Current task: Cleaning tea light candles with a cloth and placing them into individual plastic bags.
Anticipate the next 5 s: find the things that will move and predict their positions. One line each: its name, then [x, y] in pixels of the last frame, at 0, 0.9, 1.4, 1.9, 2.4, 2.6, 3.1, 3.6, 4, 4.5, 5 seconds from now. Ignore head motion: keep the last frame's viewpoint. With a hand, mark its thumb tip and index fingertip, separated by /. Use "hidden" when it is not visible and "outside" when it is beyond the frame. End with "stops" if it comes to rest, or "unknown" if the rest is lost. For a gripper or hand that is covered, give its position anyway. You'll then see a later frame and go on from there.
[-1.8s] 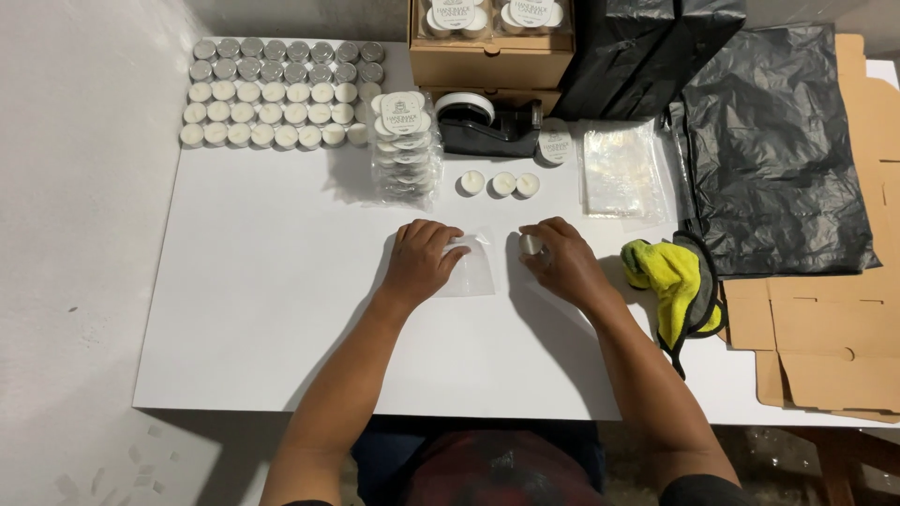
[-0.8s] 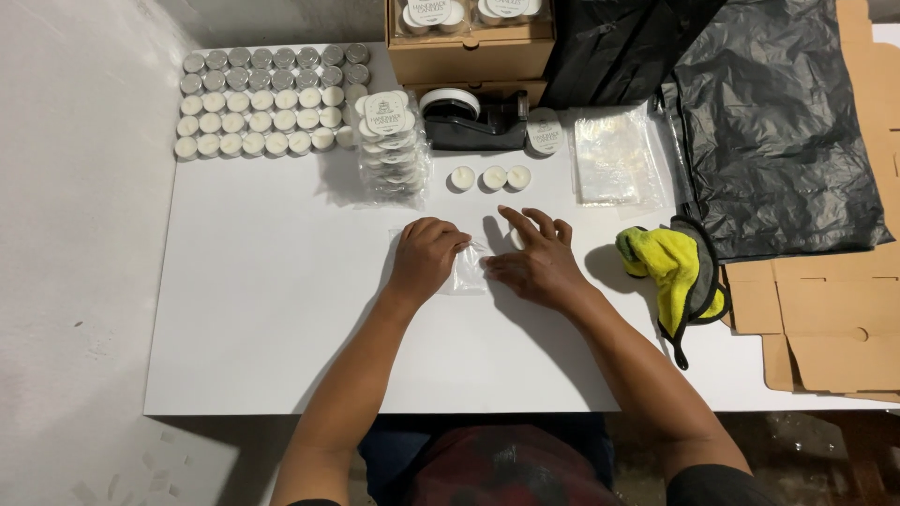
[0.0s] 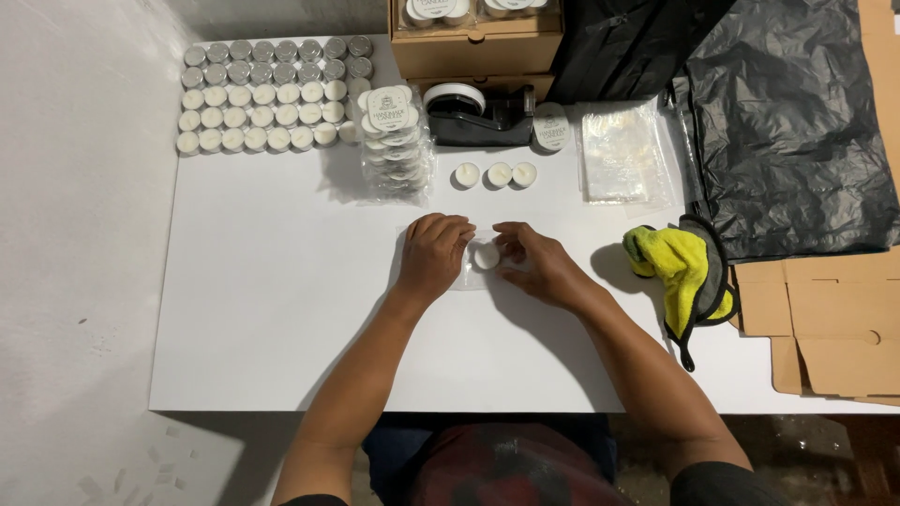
clear plastic bag: [465, 260] [456, 256] [457, 260] [458, 260] [453, 257] [442, 262] [456, 256] [461, 260] [468, 264] [474, 270] [480, 273]
white tea light candle: [487, 256] [467, 257] [456, 258] [453, 259] [428, 270] [417, 274] hidden hidden hidden hidden hidden
white tea light candle: [525, 174] [502, 237] [476, 241] [473, 244] [444, 246] [430, 249] hidden hidden hidden hidden hidden
white tea light candle: [499, 174] [499, 174] [499, 174] [508, 240] [465, 242] [450, 244] [467, 243] [465, 247] hidden hidden hidden
white tea light candle: [467, 174] [467, 174] [467, 174] [467, 174] [466, 174] [483, 197] [479, 264] [473, 273] [462, 276] [469, 281] [476, 284]
left hand: [472, 233]/[470, 231] [472, 278]/[464, 227] [476, 277]/[466, 226] [466, 284]/[455, 232] [466, 283]/[453, 227] [453, 290]/[436, 233] [470, 288]/[456, 232] [473, 292]/[456, 236] [470, 292]/[472, 238] [489, 294]/[483, 239] [494, 301]/[477, 246]
right hand: [506, 275]/[497, 226] [500, 255]/[503, 228] [512, 214]/[505, 195] [508, 254]/[505, 234] [492, 197]/[473, 176] [487, 207]/[485, 198] [501, 273]/[493, 250] [498, 244]/[493, 225] [493, 226]/[477, 219] [558, 131]/[569, 123] [565, 124]/[581, 124]

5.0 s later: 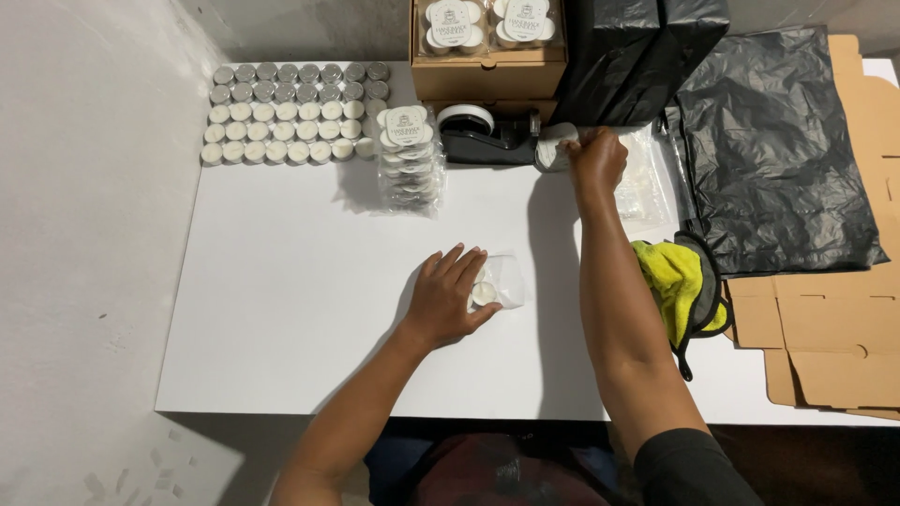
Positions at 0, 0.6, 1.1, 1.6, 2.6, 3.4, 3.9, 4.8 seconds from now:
clear plastic bag: [487, 282] [485, 282] [488, 283] [481, 284] [476, 284] [485, 299] [487, 279] [498, 265]
round printed paper label: [558, 139] [534, 254] [500, 281] [480, 285] [475, 283] [489, 304] [490, 286] hidden
left hand: [499, 309]/[484, 257] [495, 310]/[476, 254] [498, 308]/[479, 248] [496, 309]/[481, 251] [483, 312]/[472, 271] [468, 273]/[452, 263] [471, 249]/[468, 244] [479, 280]/[481, 251]
right hand: [566, 147]/[581, 147] [547, 251]/[548, 232] [525, 271]/[523, 271] [518, 269]/[510, 268] [511, 287]/[504, 267] [514, 262]/[515, 270] [523, 251]/[525, 254] [527, 272]/[528, 272]

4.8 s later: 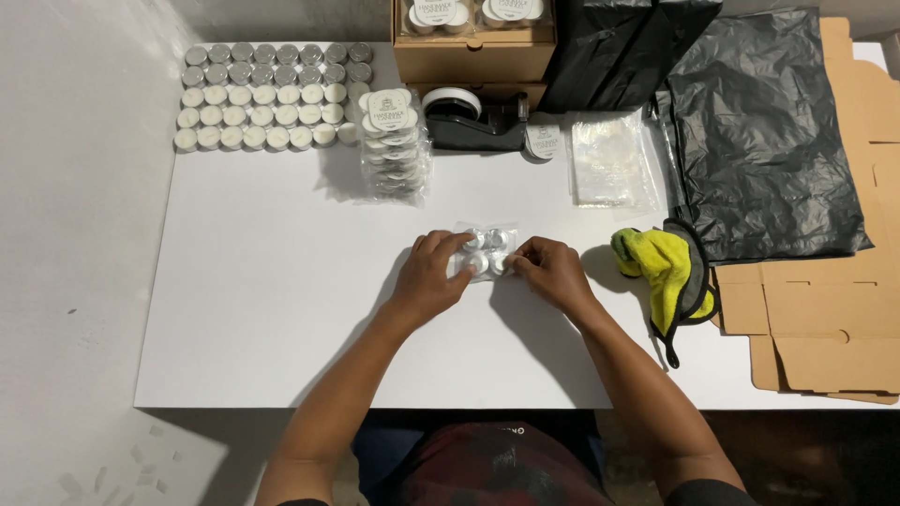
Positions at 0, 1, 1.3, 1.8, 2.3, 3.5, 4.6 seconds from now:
clear plastic bag: [485, 254] [485, 252] [470, 255] [458, 252] stops
left hand: [466, 271]/[468, 241] [475, 269]/[474, 263] [458, 271]/[458, 266] [444, 266]/[445, 262] [443, 265]/[444, 263] [450, 265]/[453, 257] [454, 275]/[452, 255]
right hand: [515, 261]/[516, 261] [518, 260]/[516, 246] [534, 140]/[526, 132] [515, 105]/[511, 102] [534, 107]/[538, 98] [508, 214]/[501, 211] [485, 239]/[473, 235]

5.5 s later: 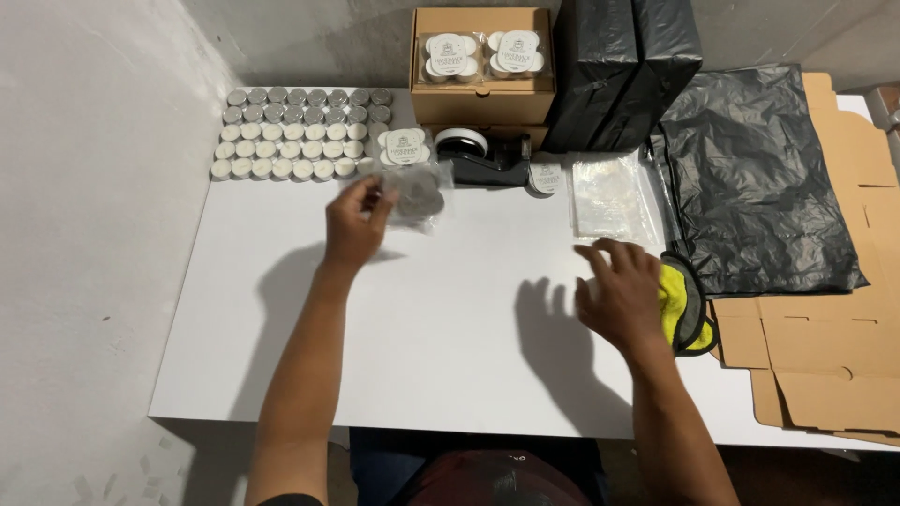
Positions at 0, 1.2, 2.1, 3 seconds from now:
clear plastic bag: [416, 194] [411, 151] [410, 156] [416, 158]
yellow and grey cloth: [682, 304] [624, 312] stops
left hand: [400, 196]/[388, 183] [389, 148]/[383, 134] [412, 168]/[396, 143] [424, 201]/[407, 139]
right hand: [581, 283]/[576, 248] [585, 305]/[579, 287] stops

